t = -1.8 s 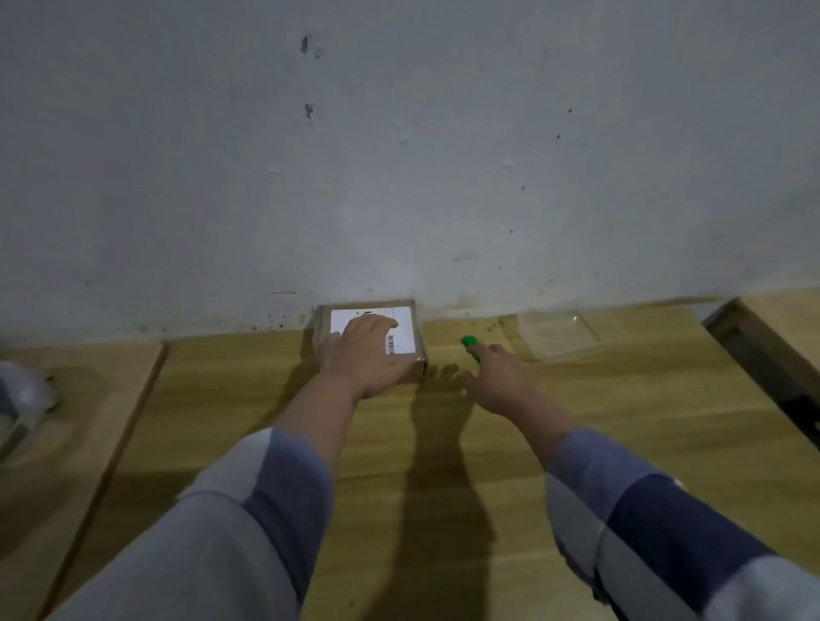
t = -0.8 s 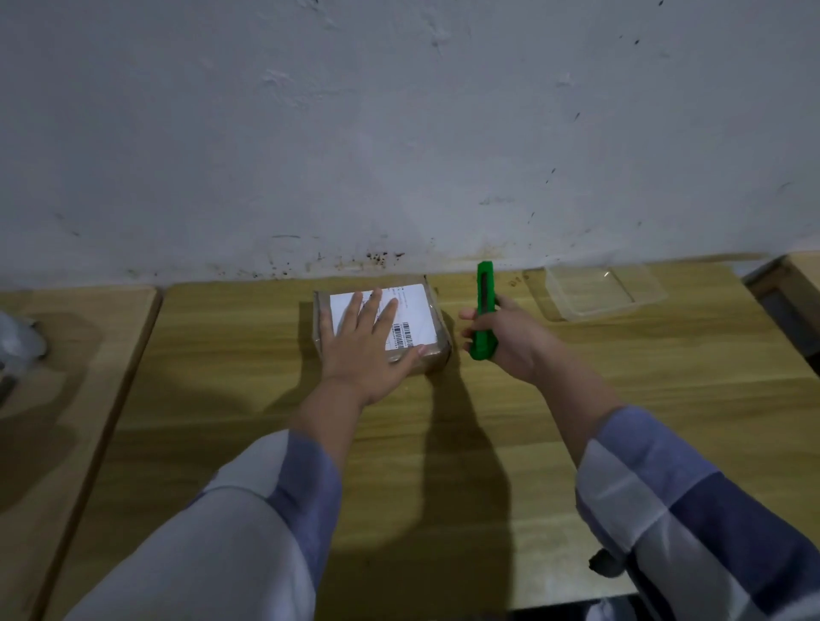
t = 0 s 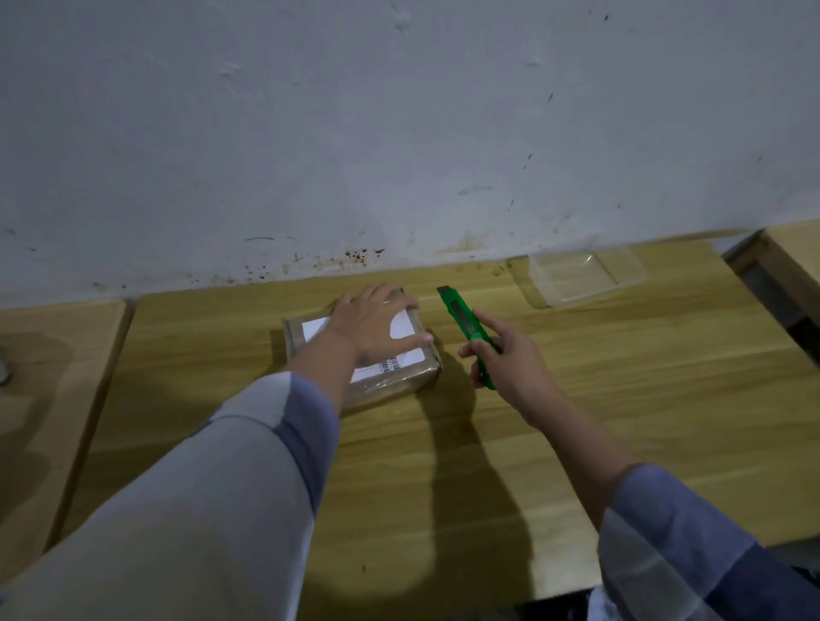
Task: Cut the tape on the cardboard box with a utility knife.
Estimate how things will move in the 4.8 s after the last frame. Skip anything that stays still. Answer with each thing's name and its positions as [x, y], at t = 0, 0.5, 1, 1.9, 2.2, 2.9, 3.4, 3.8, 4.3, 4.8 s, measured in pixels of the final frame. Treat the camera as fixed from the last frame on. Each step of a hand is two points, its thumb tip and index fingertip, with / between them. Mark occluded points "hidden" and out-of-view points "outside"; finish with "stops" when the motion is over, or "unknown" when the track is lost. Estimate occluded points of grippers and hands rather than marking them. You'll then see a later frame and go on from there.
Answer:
cardboard box with white label: [363, 353] [354, 391] [347, 403] [354, 404] [353, 405] [357, 408] [358, 407] stops
green utility knife: [469, 332] [455, 328] [422, 319] [387, 332] [381, 331] [372, 329] [390, 336] [418, 342] [434, 348] [454, 355]
left hand: [430, 335]/[418, 301] [393, 341]/[362, 311] [372, 355]/[349, 334] [372, 353]/[341, 317] [366, 355]/[328, 305] [401, 380]/[321, 315] stops
right hand: [474, 340]/[475, 303] [460, 349]/[450, 304] [446, 335]/[424, 306] [398, 333]/[381, 308] [395, 327]/[376, 303] [398, 330]/[353, 298] [413, 323]/[371, 308] [445, 326]/[400, 312] [465, 337]/[416, 319] [481, 350]/[439, 326]

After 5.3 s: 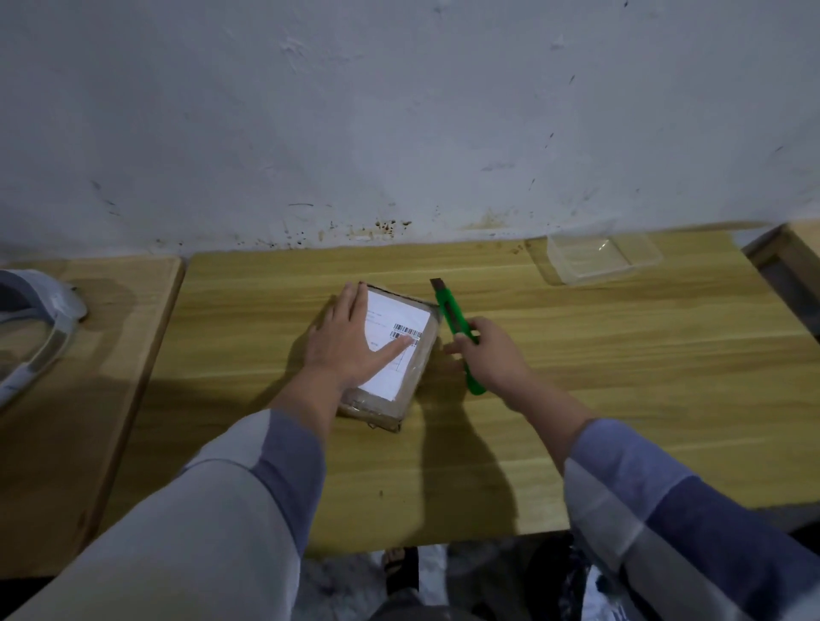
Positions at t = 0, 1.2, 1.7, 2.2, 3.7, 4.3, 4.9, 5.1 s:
cardboard box with white label: [384, 355] [388, 336] [390, 336] [391, 338] [392, 322] [398, 314] [393, 312] [392, 313]
green utility knife: [459, 333] [461, 335] [462, 344] [472, 367] [482, 375] [515, 376] [423, 342] [405, 346]
left hand: [411, 337]/[361, 281] [443, 375]/[407, 303] [447, 387]/[409, 302] [450, 385]/[411, 302] [435, 362]/[402, 296] [450, 350]/[407, 288] [393, 367]/[367, 302] [389, 369]/[365, 304]
right hand: [459, 331]/[457, 325] [462, 332]/[459, 305] [464, 340]/[458, 312] [474, 362]/[461, 334] [487, 376]/[465, 345] [512, 361]/[499, 343] [438, 335]/[425, 325] [424, 343]/[413, 336]

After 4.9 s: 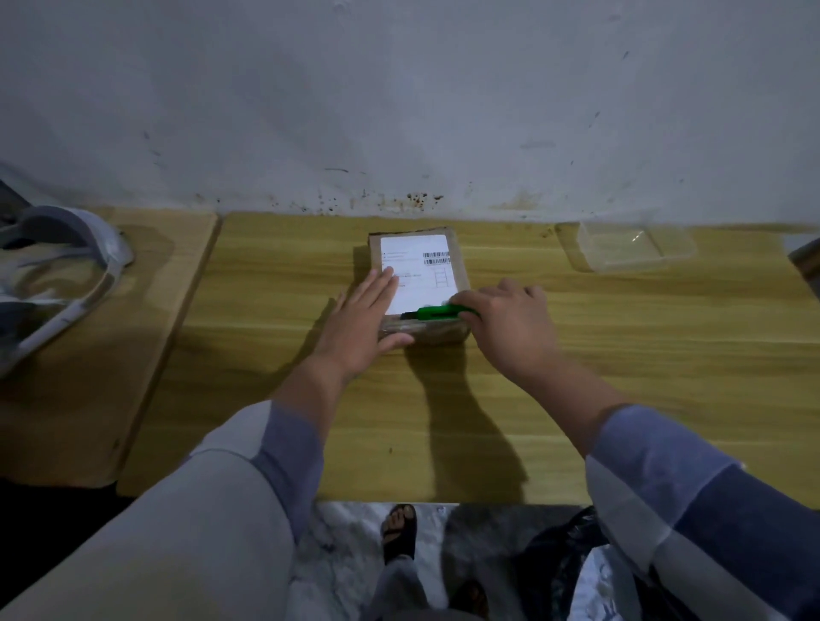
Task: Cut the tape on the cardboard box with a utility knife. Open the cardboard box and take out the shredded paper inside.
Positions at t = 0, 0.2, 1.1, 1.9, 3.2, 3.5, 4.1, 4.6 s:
green utility knife: [446, 311] [424, 314] [425, 313] [471, 315] [551, 301] [560, 307] [533, 254] [534, 261]
left hand: [413, 334]/[394, 270] [410, 336]/[392, 271] [407, 335]/[394, 272] [423, 331]/[401, 266] [460, 331]/[433, 264] [472, 285]/[437, 244] [475, 286]/[440, 237] [472, 296]/[447, 242]
right hand: [462, 305]/[449, 295] [447, 313]/[437, 305] [455, 303]/[428, 288] [500, 306]/[469, 293] [556, 308]/[540, 293] [558, 315]/[555, 286] [520, 272]/[535, 275] [459, 236]/[451, 229]

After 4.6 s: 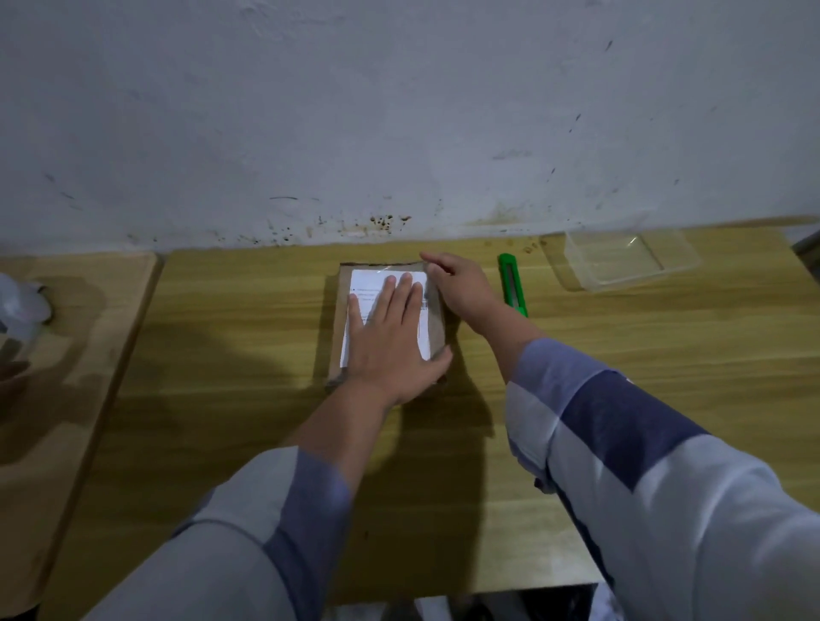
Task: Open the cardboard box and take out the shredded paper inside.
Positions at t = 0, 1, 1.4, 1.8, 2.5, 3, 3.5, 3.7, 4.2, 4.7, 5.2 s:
cardboard box with white label: [389, 324] [417, 365] [415, 360] [416, 356] [418, 341] [414, 321] [413, 318] [409, 315] [406, 314] stops
left hand: [448, 337]/[416, 275] [377, 408]/[359, 361] [394, 424]/[328, 355] [377, 413]/[339, 363] [354, 307]/[311, 245] [334, 244]/[305, 206] [346, 279]/[296, 224] [337, 297]/[312, 254] [326, 295]/[314, 259] [370, 316]/[362, 259] [401, 396]/[402, 304]
right hand: [430, 266]/[421, 256] [478, 398]/[487, 358] [462, 409]/[460, 366] [462, 370]/[462, 343] [504, 274]/[499, 227] [481, 230]/[491, 185] [435, 239]/[435, 201] [370, 245]/[367, 233] [344, 250]/[340, 254] [434, 321]/[423, 315] [424, 385]/[407, 307]

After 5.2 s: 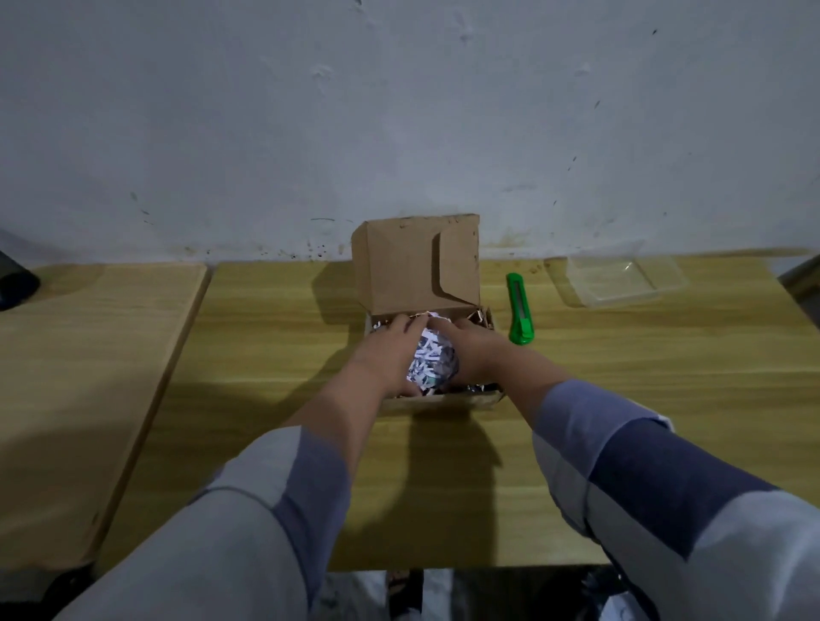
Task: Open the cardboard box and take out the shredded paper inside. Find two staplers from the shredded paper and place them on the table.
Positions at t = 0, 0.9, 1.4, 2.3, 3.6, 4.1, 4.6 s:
bunch of white shredded paper: [432, 357] [427, 357] [446, 294] [585, 394] [601, 408] [588, 404] [579, 409]
left hand: [419, 392]/[422, 312] [409, 376]/[408, 324] [427, 313]/[428, 255] [568, 413]/[593, 348] [612, 396]/[593, 373] [596, 402]/[587, 388] [617, 414]/[589, 374]
right hand: [440, 383]/[426, 314] [441, 371]/[425, 311] [460, 320]/[445, 239] [627, 431]/[605, 362] [658, 375]/[650, 348] [679, 386]/[674, 387] [624, 365]/[633, 353]

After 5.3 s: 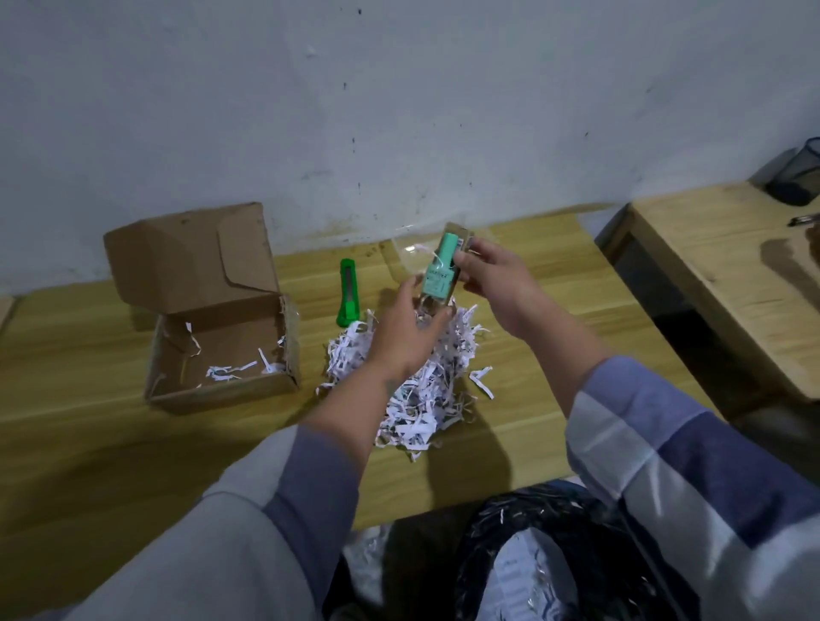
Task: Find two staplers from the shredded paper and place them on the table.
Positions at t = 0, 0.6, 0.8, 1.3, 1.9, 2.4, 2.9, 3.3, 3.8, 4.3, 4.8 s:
mint green stapler in packaging: [443, 266] [475, 302] [462, 319] [525, 321] [545, 320] [492, 328] stops
mint green stapler in packaging: hidden hidden hidden hidden hidden hidden [382, 367] [382, 361] [418, 315] [401, 313] [383, 328]
left hand: [454, 306]/[429, 282] [429, 335]/[418, 298] [446, 308]/[437, 280] [427, 326]/[435, 308] [430, 344]/[433, 327] [394, 360]/[384, 333] [376, 391]/[358, 349] [379, 400]/[365, 359] [392, 394]/[377, 355] [414, 324]/[398, 313] [395, 336]/[377, 325]
right hand: [454, 257]/[445, 245] [479, 281]/[474, 269] [464, 299]/[458, 286] [523, 300]/[523, 294] [543, 297]/[545, 301] [441, 335]/[436, 330] [394, 357]/[395, 363] [369, 364]/[393, 362] [420, 301]/[425, 303] [403, 295]/[418, 294] [417, 281]/[413, 289]

